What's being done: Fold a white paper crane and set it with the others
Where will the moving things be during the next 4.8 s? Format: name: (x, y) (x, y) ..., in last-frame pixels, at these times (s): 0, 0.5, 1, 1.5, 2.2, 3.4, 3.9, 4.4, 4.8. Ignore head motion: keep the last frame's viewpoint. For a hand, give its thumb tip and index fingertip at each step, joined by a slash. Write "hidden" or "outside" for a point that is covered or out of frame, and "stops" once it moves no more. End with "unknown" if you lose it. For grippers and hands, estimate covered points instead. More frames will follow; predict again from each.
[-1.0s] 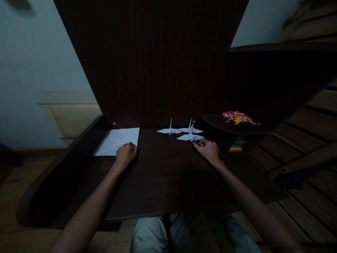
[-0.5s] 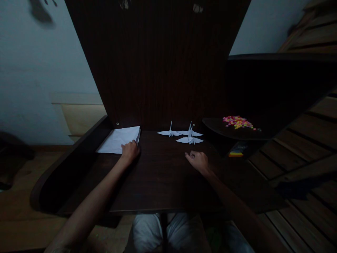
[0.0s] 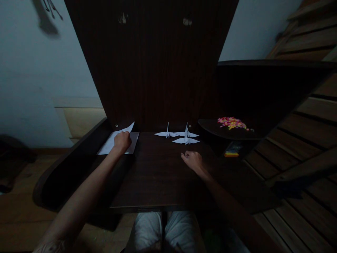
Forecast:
white square paper sheet: (117, 139) (139, 124) (156, 157) (159, 154) (158, 156) (159, 150) stops
left hand: (128, 138)/(127, 137) (136, 140)/(134, 143) (165, 172)/(167, 169) (145, 147)/(146, 142) (147, 146)/(146, 150) (148, 152)/(148, 151) stops
right hand: (182, 154)/(185, 159) (175, 151)/(171, 151) (166, 160)/(165, 155) (171, 152)/(170, 147) (169, 157)/(168, 155) (173, 150)/(171, 148) stops

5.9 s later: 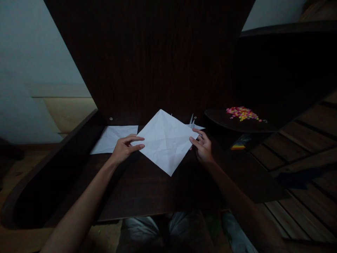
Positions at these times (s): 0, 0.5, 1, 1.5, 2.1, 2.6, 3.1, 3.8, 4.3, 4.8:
white square paper sheet: (166, 141) (162, 139) (161, 142) (160, 140) (160, 138) (161, 144) (168, 150) (155, 175) (159, 164) (155, 151)
left hand: (144, 147)/(144, 140) (139, 140)/(138, 134) (138, 138)/(138, 134) (135, 137)/(134, 133) (135, 137)/(133, 132) (134, 138)/(133, 137) (139, 145)/(138, 143) (160, 158)/(159, 163) (158, 156)/(159, 154) (151, 147)/(152, 150)
right hand: (190, 138)/(192, 130) (189, 141)/(188, 136) (189, 141)/(188, 139) (193, 138)/(190, 135) (192, 139)/(192, 137) (192, 139)/(192, 135) (197, 128)/(198, 127) (165, 141)/(166, 136) (165, 145)/(165, 146) (164, 153)/(162, 150)

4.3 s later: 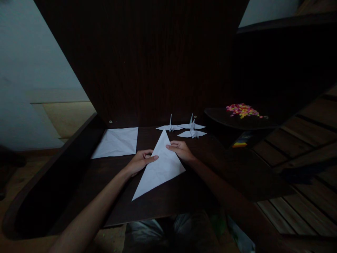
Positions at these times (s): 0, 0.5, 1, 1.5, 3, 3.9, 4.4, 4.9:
white square paper sheet: (161, 165) (156, 153) (155, 150) (155, 147) (160, 158) (160, 152) (160, 158) (159, 158)
left hand: (160, 157)/(160, 155) (152, 148)/(153, 151) (150, 147)/(151, 144) (150, 148)/(148, 141) (156, 155)/(155, 152) (155, 149)/(156, 153) (149, 143)/(157, 152) (151, 148)/(154, 151)
right hand: (166, 146)/(166, 147) (165, 154)/(163, 151) (168, 146)/(167, 137) (172, 142)/(168, 140) (174, 138)/(175, 142) (162, 153)/(163, 153) (165, 152)/(158, 151) (164, 155)/(158, 153)

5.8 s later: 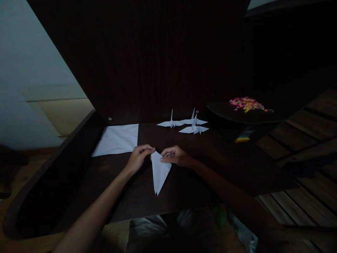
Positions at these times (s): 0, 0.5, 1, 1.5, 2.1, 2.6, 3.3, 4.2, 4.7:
white square paper sheet: (160, 169) (163, 163) (160, 153) (165, 157) (161, 148) (157, 152) (159, 152) (163, 157) (164, 152)
left hand: (155, 148)/(151, 157) (160, 152)/(158, 158) (158, 150)/(156, 155) (159, 153)/(159, 161) (156, 157)/(158, 159) (165, 156)/(165, 161) (162, 151)/(168, 160) (169, 157)/(172, 164) (169, 163)/(170, 168)
right hand: (160, 162)/(160, 160) (161, 156)/(161, 154) (163, 146)/(164, 151) (165, 146)/(166, 150) (165, 151)/(164, 148) (164, 150)/(163, 148) (171, 142)/(172, 159) (163, 152)/(167, 158) (170, 142)/(173, 152)

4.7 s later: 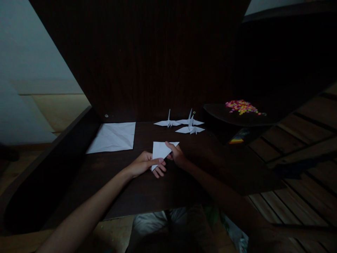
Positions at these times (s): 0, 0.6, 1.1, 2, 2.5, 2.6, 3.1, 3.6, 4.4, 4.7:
white square paper sheet: (160, 151) (160, 150) (160, 147) (151, 141) (156, 149) (155, 149) (157, 143) (150, 141) (163, 149) (162, 150)
left hand: (164, 161)/(165, 166) (160, 151)/(164, 158) (161, 156)/(155, 143) (146, 141)/(146, 145) (150, 142)/(146, 136) (149, 142)/(145, 135) (150, 152)/(150, 138) (141, 136)/(143, 139) (163, 162)/(154, 138) (163, 160)/(149, 132)
right hand: (166, 142)/(168, 152) (168, 140)/(170, 153) (166, 139)/(166, 151) (165, 148)/(161, 140) (162, 151)/(163, 153) (161, 151)/(163, 153) (162, 146)/(166, 149) (162, 150)/(164, 152) (163, 148)/(165, 147) (163, 151)/(169, 151)

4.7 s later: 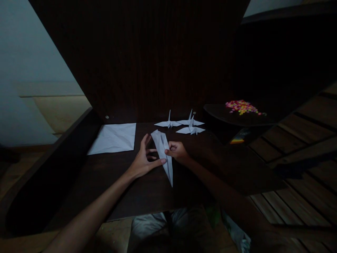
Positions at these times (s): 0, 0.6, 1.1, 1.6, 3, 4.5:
white square paper sheet: (163, 151) (161, 160) (159, 153) (160, 154) (161, 153) (159, 159)
left hand: (164, 161)/(149, 133) (161, 158)/(145, 130) (141, 147)/(135, 132) (141, 153)/(140, 144) (149, 156)/(147, 152) (151, 170)/(156, 165)
right hand: (164, 151)/(170, 152) (160, 154)/(162, 152) (168, 155)/(169, 149) (176, 148)/(175, 145) (171, 150)/(173, 143) (165, 156)/(164, 153)

